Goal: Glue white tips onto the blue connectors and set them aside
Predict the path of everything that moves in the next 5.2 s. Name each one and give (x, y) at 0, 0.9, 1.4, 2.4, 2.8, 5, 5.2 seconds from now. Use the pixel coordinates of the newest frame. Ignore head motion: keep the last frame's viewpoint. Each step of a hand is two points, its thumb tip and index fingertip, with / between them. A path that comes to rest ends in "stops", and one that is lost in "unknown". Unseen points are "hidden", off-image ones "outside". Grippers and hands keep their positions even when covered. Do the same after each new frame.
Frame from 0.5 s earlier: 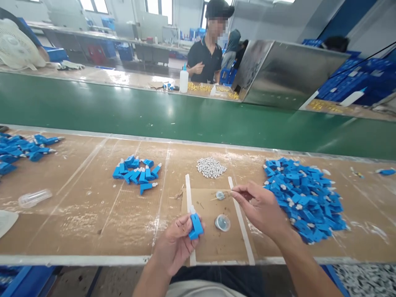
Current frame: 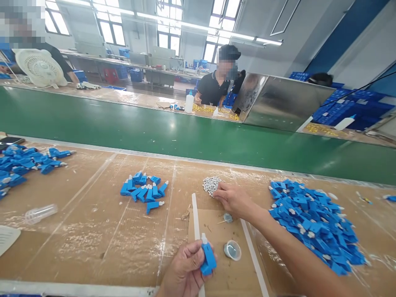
blue connector with white end: (208, 257) (221, 231) (236, 234) (230, 238) (240, 245) hidden hidden
small white tip: (213, 195) (241, 219) (248, 227) (235, 229) hidden hidden hidden
left hand: (205, 251)/(210, 246) (218, 227)/(221, 223) (234, 228)/(239, 226) (233, 233)/(239, 227) (242, 240)/(251, 246) unknown
right hand: (219, 195)/(217, 201) (244, 220)/(239, 216) (252, 228)/(247, 224) (236, 233)/(237, 235) (248, 240)/(237, 225) (292, 175)/(293, 175) (272, 173)/(275, 169)

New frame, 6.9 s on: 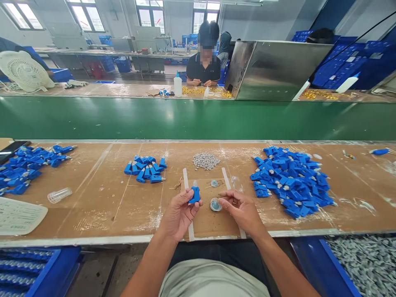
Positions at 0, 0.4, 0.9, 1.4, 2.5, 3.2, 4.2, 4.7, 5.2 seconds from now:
blue connector with white end: (195, 195) (192, 195) (198, 198) (199, 199) (213, 207) (212, 208) (193, 203) (189, 208) (187, 207)
left hand: (193, 193)/(193, 191) (190, 192)/(190, 191) (196, 196)/(197, 196) (197, 196)/(198, 196) (211, 202)/(217, 206) (212, 203)/(217, 207) (190, 200)/(194, 198) (186, 204)/(189, 202) (184, 202)/(188, 200)
right hand: (219, 200)/(218, 197) (219, 199)/(217, 202) (226, 193)/(226, 196) (224, 200)/(223, 206) (228, 194)/(223, 195) (225, 201)/(219, 201) (229, 192)/(223, 191) (197, 171)/(196, 172) (194, 168)/(196, 171)

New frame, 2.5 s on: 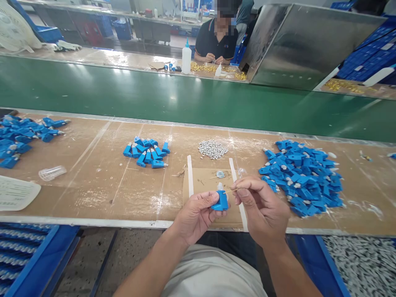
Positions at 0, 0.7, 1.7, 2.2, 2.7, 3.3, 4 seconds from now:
blue connector with white end: (220, 200) (219, 201) (197, 193) (191, 198) (190, 197) (216, 177) (219, 192)
thin wooden glue stick: (230, 191) (226, 192) (219, 196) (219, 196) (219, 196) hidden hidden
small white tip: hidden hidden hidden hidden (197, 155) (228, 167) (228, 184)
left hand: (219, 194)/(225, 199) (219, 196)/(224, 200) (194, 190)/(198, 188) (189, 193)/(192, 192) (187, 191)/(190, 189) (215, 171)/(218, 173) (221, 181)/(222, 191)
right hand: (242, 189)/(235, 189) (235, 195)/(230, 195) (237, 185)/(230, 183) (201, 158)/(200, 160) (199, 155)/(200, 159) (230, 166)/(227, 170) (233, 183)/(229, 186)

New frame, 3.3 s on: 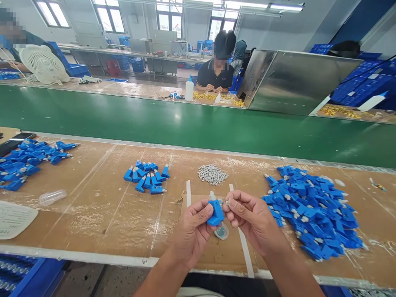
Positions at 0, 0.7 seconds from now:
blue connector with white end: (215, 212) (219, 230)
small white tip: (227, 202) (227, 221)
left hand: (214, 206)/(217, 206) (220, 217)/(222, 228)
right hand: (229, 201)/(227, 205) (233, 220)/(229, 224)

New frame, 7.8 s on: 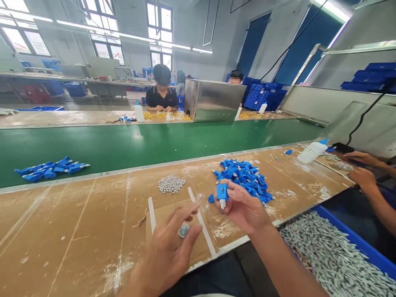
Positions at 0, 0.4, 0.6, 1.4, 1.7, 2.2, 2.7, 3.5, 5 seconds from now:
blue connector with white end: (222, 194) (200, 214) (158, 216) (159, 231) (158, 231) (172, 238) (184, 240) (183, 241) (177, 240)
thin wooden glue stick: (184, 229) (184, 229) (184, 229) (181, 232) (182, 233) (190, 222) (179, 228) (179, 228) (190, 229)
left hand: (194, 230)/(199, 206) (196, 218)/(197, 206) (159, 217)/(162, 213) (158, 227)/(160, 224) (157, 227)/(160, 224) (168, 232)/(178, 230) (179, 231)/(189, 242) (179, 231)/(190, 237) (174, 234)/(183, 232)
right hand: (228, 191)/(221, 186) (205, 213)/(202, 213) (196, 225)/(196, 221) (183, 229)/(182, 230) (187, 233)/(185, 235) (197, 215)/(198, 219) (195, 220)/(194, 225) (191, 226)/(188, 228) (197, 226)/(194, 226)

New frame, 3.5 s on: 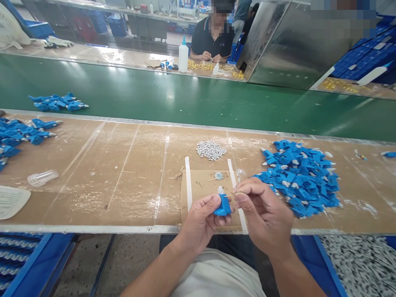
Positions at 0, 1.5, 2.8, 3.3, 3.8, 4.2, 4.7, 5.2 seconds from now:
blue connector with white end: (223, 205) (214, 201) (190, 192) (198, 181) (220, 184) (218, 193) (218, 195) (222, 196)
thin wooden glue stick: (230, 196) (229, 196) (217, 197) (217, 197) hidden hidden hidden hidden
small white tip: hidden hidden (197, 156) (213, 166) (230, 176) (231, 186) (226, 188) (230, 189)
left hand: (220, 195)/(230, 204) (212, 196)/(220, 196) (188, 188)/(196, 189) (194, 173)/(202, 174) (217, 174)/(224, 182) (219, 183)/(226, 192) (221, 187)/(223, 193) (224, 184)/(224, 194)
right hand: (240, 196)/(238, 198) (237, 196)/(234, 195) (200, 157)/(199, 161) (213, 162)/(214, 168) (233, 174)/(231, 180) (238, 184)/(236, 189) (238, 190)/(226, 193) (247, 184)/(241, 174)

